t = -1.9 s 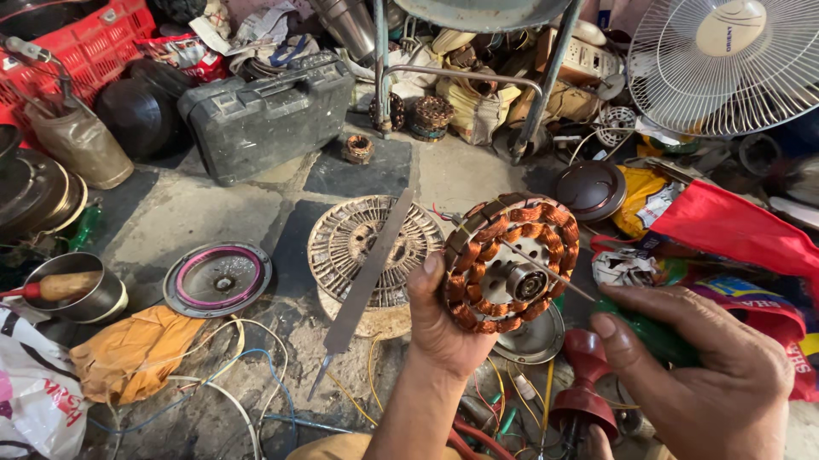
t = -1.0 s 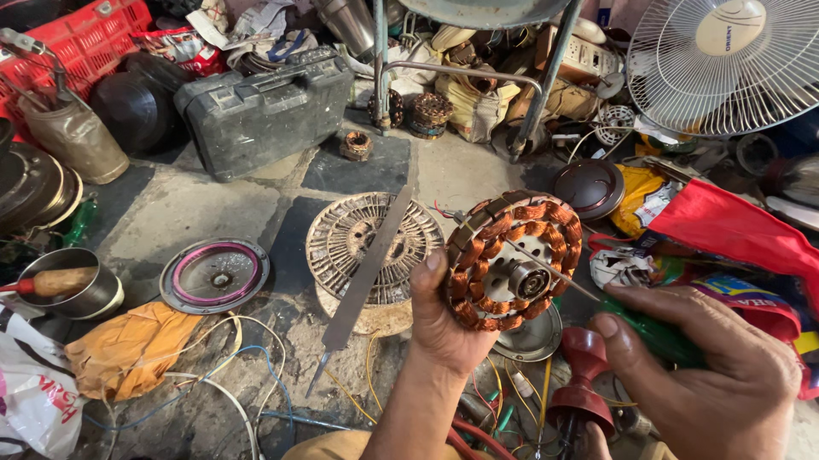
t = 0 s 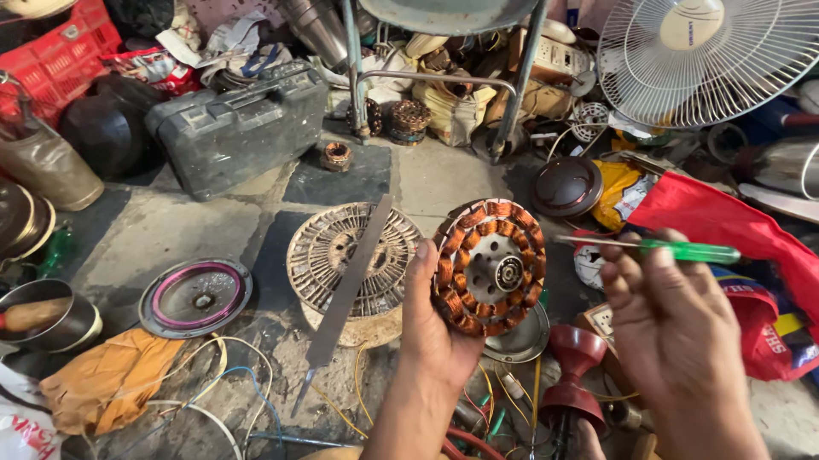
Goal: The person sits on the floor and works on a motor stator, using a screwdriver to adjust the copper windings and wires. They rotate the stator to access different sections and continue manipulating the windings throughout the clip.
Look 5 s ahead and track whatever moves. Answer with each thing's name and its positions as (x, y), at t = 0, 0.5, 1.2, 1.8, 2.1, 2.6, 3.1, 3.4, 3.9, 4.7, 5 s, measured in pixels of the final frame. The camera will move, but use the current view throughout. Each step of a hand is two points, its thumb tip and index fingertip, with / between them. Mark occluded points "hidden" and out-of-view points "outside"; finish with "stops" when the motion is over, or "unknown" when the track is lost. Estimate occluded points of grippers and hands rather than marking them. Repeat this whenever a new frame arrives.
motor stator with copper windings: (490, 267) (512, 279) (510, 279) (509, 278) (508, 277) (506, 278) (509, 278) (505, 279) (499, 277) (503, 279) (509, 283)
green-handled screwdriver: (644, 247) (626, 256) (619, 270) (612, 271) (605, 271) (583, 297) (685, 277) (558, 302) (564, 308) (737, 255) (695, 295)
left hand: (418, 244)/(471, 227) (440, 251)/(493, 236) (439, 248)/(500, 233) (437, 247)/(502, 230) (439, 248)/(500, 231) (444, 252)/(496, 239) (437, 261)/(497, 235) (452, 273)/(502, 241) (452, 273)/(503, 240) (429, 255)/(489, 234) (431, 259)/(502, 239)
right hand: (679, 245)/(662, 242) (638, 258)/(644, 247) (633, 277)/(648, 258) (621, 278)/(637, 260) (611, 280)/(632, 264) (548, 276)/(568, 269) (630, 261)/(648, 241) (531, 258)/(545, 233) (522, 264)/(534, 242) (748, 219)/(673, 229) (642, 262)/(628, 255)

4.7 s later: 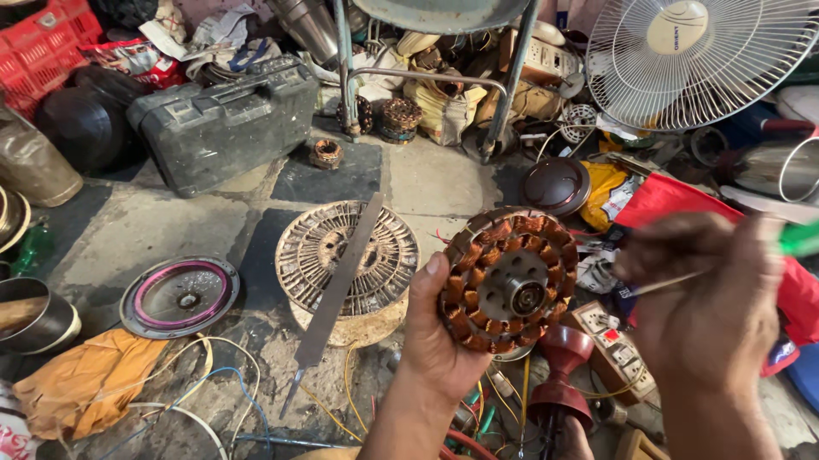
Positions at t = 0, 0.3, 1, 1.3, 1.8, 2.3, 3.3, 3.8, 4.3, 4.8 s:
motor stator with copper windings: (508, 281) (515, 285) (517, 285) (519, 285) (517, 290) (517, 290) (519, 289) (509, 283) (511, 281) (516, 266)
green-handled screwdriver: (742, 259) (697, 297) (617, 337) (618, 343) (612, 350) (599, 339) (608, 315) (611, 316) (597, 297) (603, 290)
left hand: (435, 256)/(493, 236) (438, 260)/(506, 241) (442, 261)/(507, 239) (443, 262)/(511, 240) (442, 267)/(512, 240) (445, 267)/(500, 250) (459, 266)/(506, 247) (439, 262)/(495, 241) (445, 265)/(500, 239) (516, 305)/(457, 233)
right hand: (753, 225)/(679, 233) (645, 265)/(632, 258) (555, 286)/(582, 299) (553, 290)/(583, 300) (551, 296)/(579, 303) (538, 287)/(562, 290) (558, 280)/(573, 282) (560, 279)/(579, 287) (546, 263)/(560, 266) (565, 269)/(562, 266)

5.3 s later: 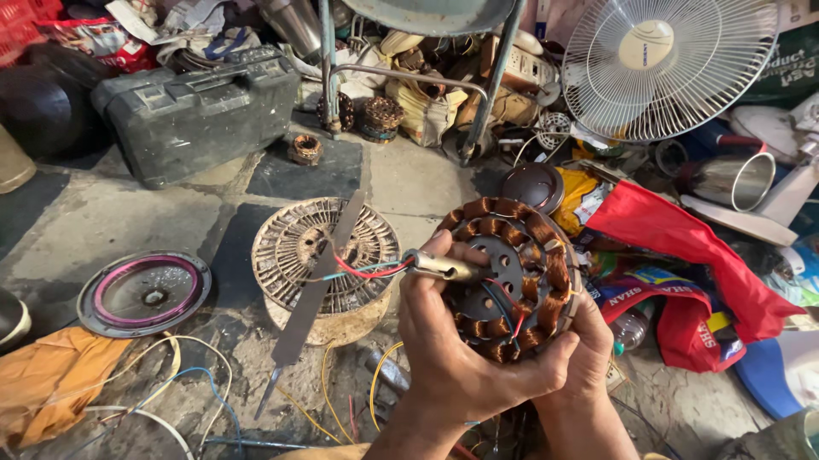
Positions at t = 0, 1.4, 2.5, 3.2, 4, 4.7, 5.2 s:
motor stator with copper windings: (504, 279) (498, 269) (488, 268) (484, 274) (488, 277) (505, 290) (504, 289)
green-handled screwdriver: hidden (611, 344) (683, 306) (577, 266) (576, 418) outside outside
left hand: (566, 339)/(446, 246) (555, 321)/(517, 279) (557, 321)/(501, 269) (544, 321)/(490, 260) (514, 306)/(466, 249) (521, 332)/(505, 257) (523, 337)/(504, 254)
right hand: (572, 284)/(540, 256) (556, 304)/(568, 266) (607, 272)/(610, 270) (546, 264)/(550, 241) (571, 434)/(571, 417) outside outside/(487, 455)

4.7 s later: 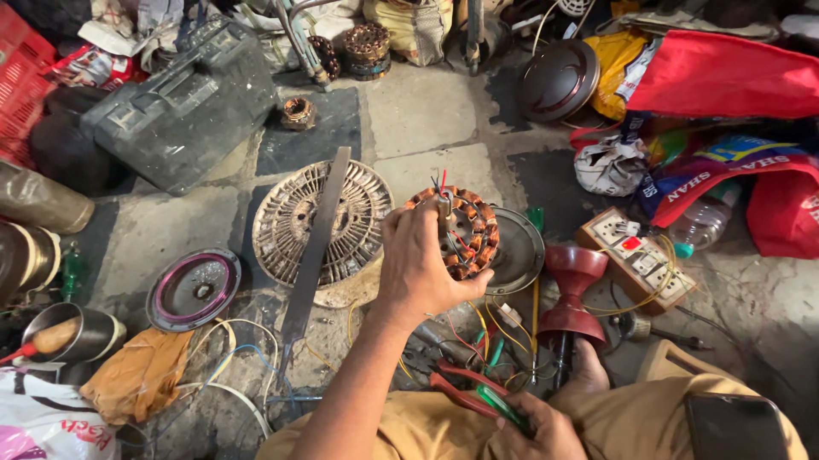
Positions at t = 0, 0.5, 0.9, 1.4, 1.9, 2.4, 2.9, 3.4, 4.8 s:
green-handled screwdriver: (505, 409) (508, 402) (497, 400) (497, 400) (497, 400) (497, 400) (496, 402) (496, 404) (510, 232)
left hand: (486, 274)/(438, 196) (488, 278)/(437, 193) (453, 289)/(400, 252) (452, 344)/(417, 311) (429, 269)/(413, 253) (399, 237)/(386, 224) (408, 286)/(389, 239) (486, 296)/(420, 240) (469, 276)/(406, 219)
right hand: (501, 423)/(504, 409) (502, 416)/(507, 386) (533, 350)/(529, 331) (499, 199)/(501, 190) (549, 170)/(545, 162) (539, 278)/(534, 263) (492, 409)/(487, 386) (508, 425)/(501, 377) (518, 241)/(525, 215)

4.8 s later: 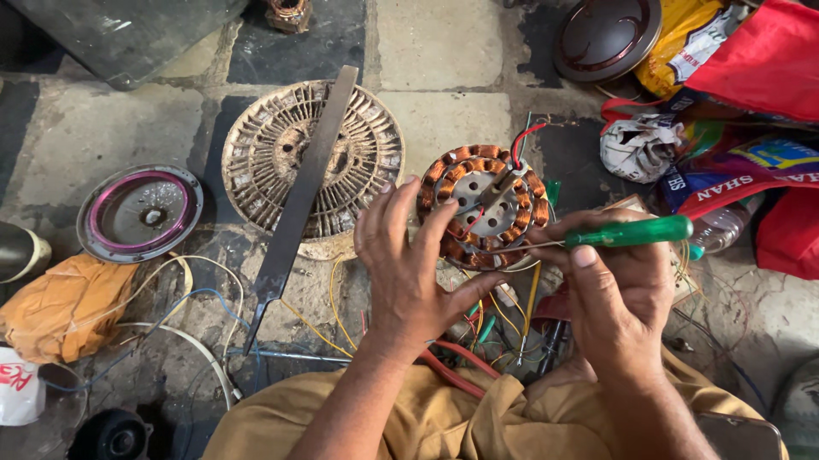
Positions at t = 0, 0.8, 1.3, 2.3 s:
green-handled screwdriver: (578, 239) (608, 344) outside outside
left hand: (505, 278)/(444, 197) (545, 271)/(516, 258) (527, 257)/(511, 249) (452, 412)/(439, 407)
right hand: (584, 251)/(600, 219) (594, 375)/(587, 355) outside/(505, 456) outside

